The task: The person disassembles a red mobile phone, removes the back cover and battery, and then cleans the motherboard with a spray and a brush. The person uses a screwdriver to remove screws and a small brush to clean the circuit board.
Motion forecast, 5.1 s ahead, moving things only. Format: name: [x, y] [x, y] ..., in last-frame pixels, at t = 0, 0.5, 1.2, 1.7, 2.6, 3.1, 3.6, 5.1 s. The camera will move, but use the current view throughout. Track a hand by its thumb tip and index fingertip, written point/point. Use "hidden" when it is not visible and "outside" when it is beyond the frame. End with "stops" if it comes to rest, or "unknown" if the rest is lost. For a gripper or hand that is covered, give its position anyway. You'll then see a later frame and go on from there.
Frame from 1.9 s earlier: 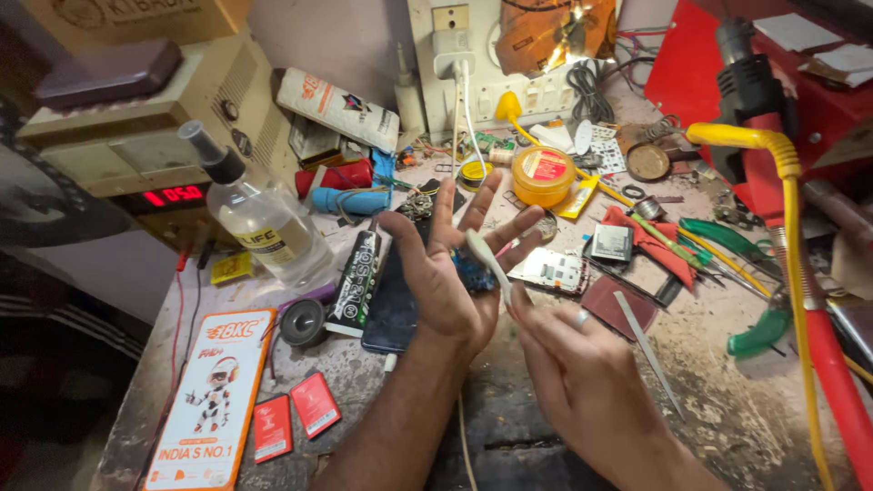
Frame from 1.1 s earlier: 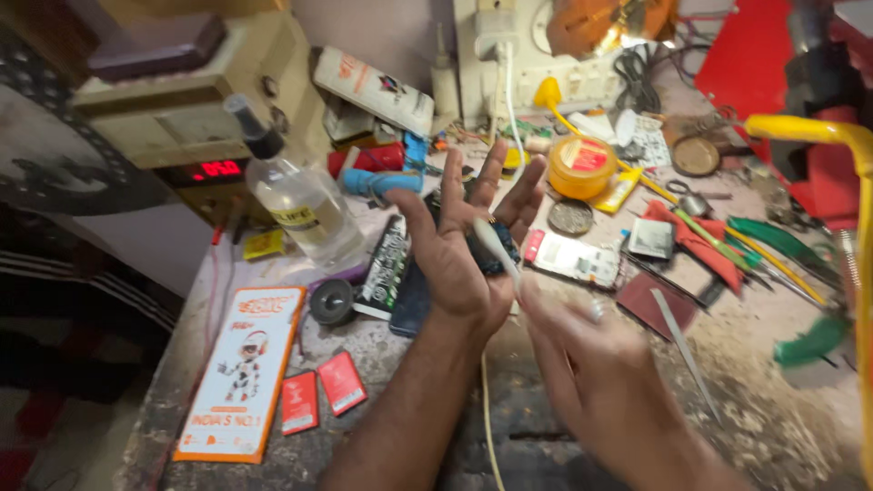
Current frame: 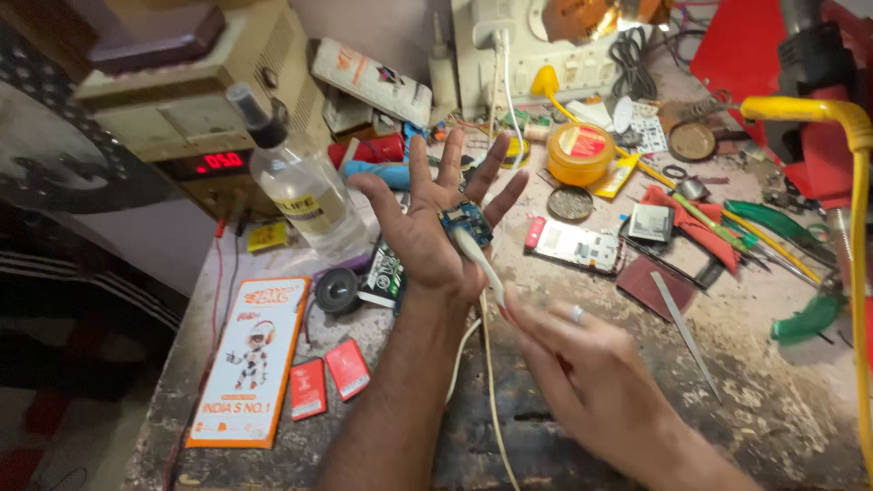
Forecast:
small blue circuit board: [467, 226] [492, 232] [482, 236] [480, 230] [487, 228] [500, 235] [531, 241] [501, 226]
white and orange toothbrush: [492, 278] [519, 227] [496, 263] [533, 254] [520, 230] [548, 265] [584, 193] [531, 242]
left hand: [354, 186]/[415, 133] [388, 176]/[430, 114] [373, 187]/[423, 112] [369, 178]/[425, 110] [404, 163]/[440, 110] [417, 164]/[458, 122] [450, 174]/[526, 137] [464, 172]/[456, 125]
right hand: [524, 322]/[507, 273] [544, 297]/[533, 250] [536, 317]/[517, 262] [562, 329]/[548, 282] [541, 306]/[533, 249] [577, 324]/[562, 268] [557, 256]/[582, 219] [547, 298]/[534, 244]

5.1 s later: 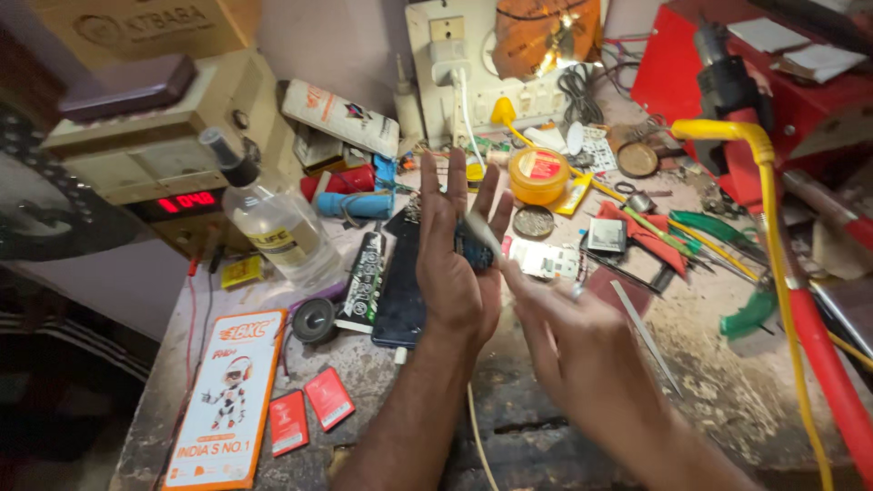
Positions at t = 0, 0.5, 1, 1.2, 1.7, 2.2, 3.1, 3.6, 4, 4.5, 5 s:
small blue circuit board: [473, 248] [447, 239] [458, 253] [460, 260] [462, 255] [441, 248] [459, 254] [472, 266] [464, 262] [459, 253] [456, 254]
white and orange toothbrush: [502, 262] [477, 277] [465, 290] [483, 270] [499, 267] [486, 292] [512, 278] [475, 290] [476, 294] [500, 277] [500, 286]
left hand: [434, 199]/[424, 155] [398, 202]/[398, 153] [358, 208]/[445, 159] [364, 205]/[445, 154] [370, 203]/[442, 150] [362, 201]/[413, 154] [380, 196]/[435, 162] [370, 207]/[457, 175] [355, 210]/[452, 165] [385, 192]/[421, 157] [370, 199]/[428, 152]
right hand: [521, 314]/[505, 263] [500, 329]/[488, 281] [496, 326]/[481, 289] [509, 318]/[496, 281] [520, 328]/[506, 289] [516, 339]/[497, 293] [540, 328]/[520, 280] [512, 349]/[491, 291] [516, 349]/[495, 301] [532, 344]/[518, 295] [532, 339]/[518, 281]

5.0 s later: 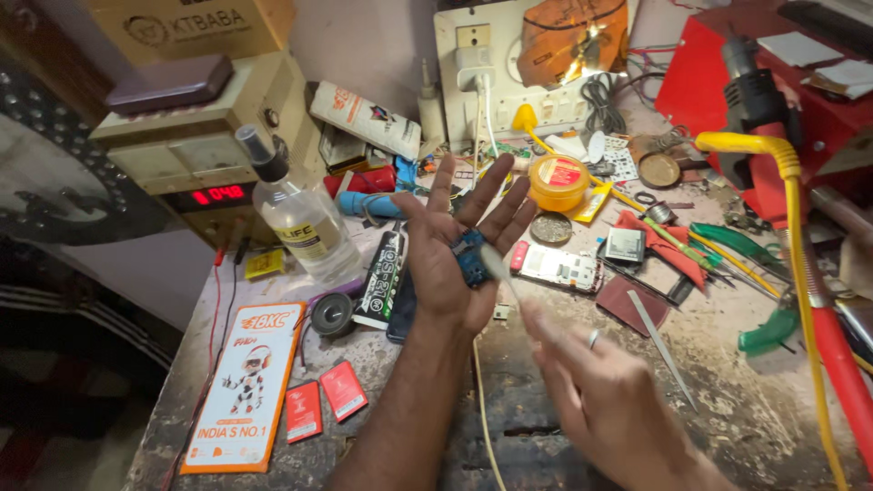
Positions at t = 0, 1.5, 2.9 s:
white and orange toothbrush: [514, 291] [513, 273] [496, 292]
left hand: [390, 199]/[448, 155] [399, 210]/[487, 176] [407, 210]/[423, 170]
right hand: [544, 345]/[533, 286] [527, 324]/[515, 280] [524, 358]/[517, 310]

